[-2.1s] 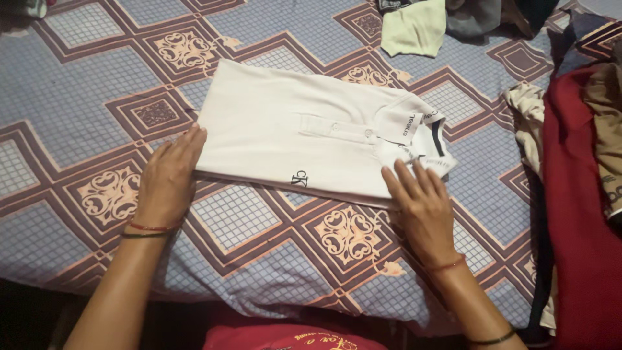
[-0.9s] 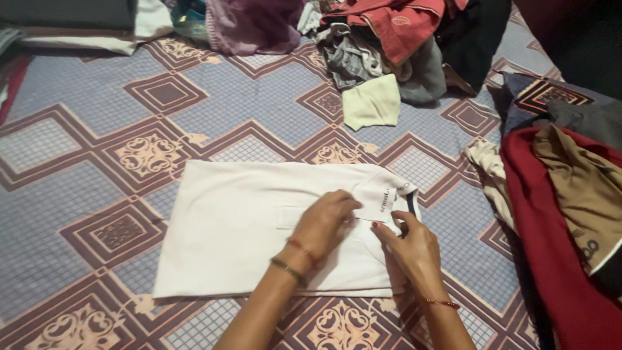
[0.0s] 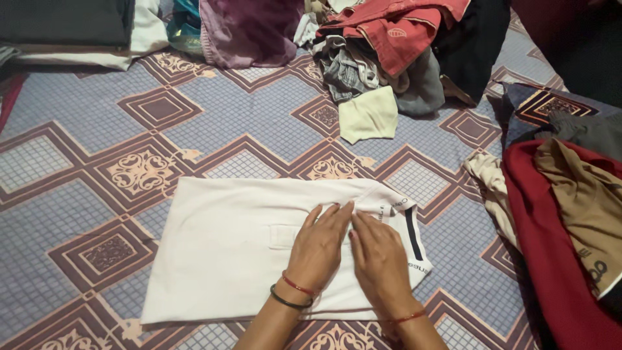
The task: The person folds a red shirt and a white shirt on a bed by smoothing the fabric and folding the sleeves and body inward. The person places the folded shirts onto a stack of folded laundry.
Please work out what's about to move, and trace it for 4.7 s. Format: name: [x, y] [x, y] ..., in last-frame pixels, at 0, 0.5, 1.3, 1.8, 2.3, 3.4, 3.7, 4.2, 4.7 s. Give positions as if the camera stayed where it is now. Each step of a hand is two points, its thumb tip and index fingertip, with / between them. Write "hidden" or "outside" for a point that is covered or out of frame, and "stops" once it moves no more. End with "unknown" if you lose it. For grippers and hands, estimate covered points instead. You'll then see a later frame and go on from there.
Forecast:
white polo shirt: [282, 249] [283, 245] [289, 251] [289, 251] [303, 241] [295, 250] [295, 250] [296, 250] [295, 243]
left hand: [338, 232]/[350, 202] [356, 247]/[365, 223] [320, 222]/[323, 201] [222, 245]/[211, 215] [221, 295]/[234, 260] [241, 256]/[252, 218] [249, 222]/[234, 197] [228, 219]/[216, 197] [228, 214]/[216, 193]
right hand: [352, 233]/[353, 215] [387, 194]/[398, 189] [342, 210]/[343, 192] [306, 265]/[310, 227] [359, 278]/[347, 249] [351, 269]/[346, 239] [305, 237]/[304, 210] [372, 206]/[381, 191] [301, 218]/[298, 193]

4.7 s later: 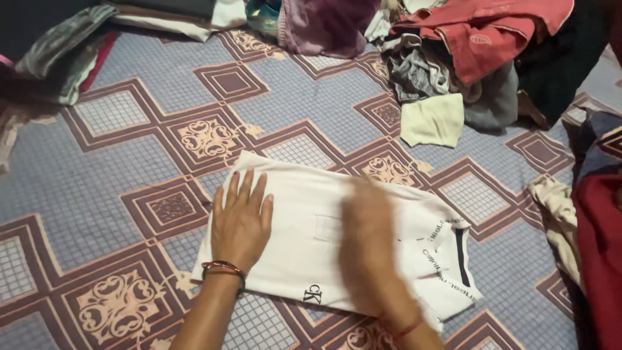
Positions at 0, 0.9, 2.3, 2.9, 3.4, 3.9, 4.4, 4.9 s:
white polo shirt: [332, 239] [350, 247] [404, 236] [403, 240] [408, 221] [348, 239] [350, 216] [350, 216]
left hand: [270, 199]/[261, 177] [279, 210]/[268, 186] [394, 216]/[393, 185] [386, 224]/[368, 188] [405, 236]/[414, 202] [349, 291]/[376, 257] [361, 215]/[361, 184] [333, 204]/[320, 175]
right hand: [342, 215]/[344, 191] [351, 244]/[359, 216] [401, 219]/[408, 197] [407, 250]/[429, 222] [408, 251]/[434, 222] [414, 269]/[408, 237] [368, 219]/[370, 187] [389, 221]/[407, 194]

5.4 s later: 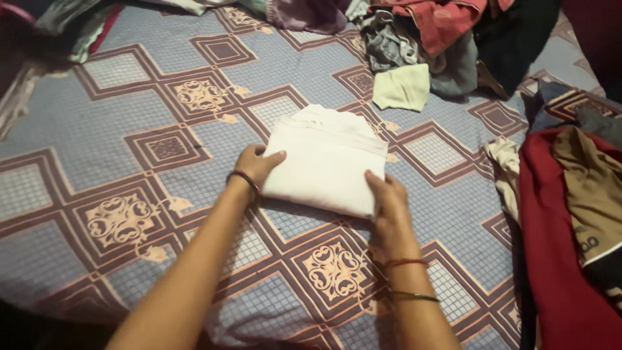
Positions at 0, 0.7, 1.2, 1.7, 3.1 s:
white polo shirt: [326, 163] [233, 114] outside outside outside
left hand: [282, 154]/[266, 148] [144, 71]/[171, 77] outside outside outside
right hand: [366, 175]/[381, 172] [283, 102]/[277, 102] outside outside outside/[65, 15]

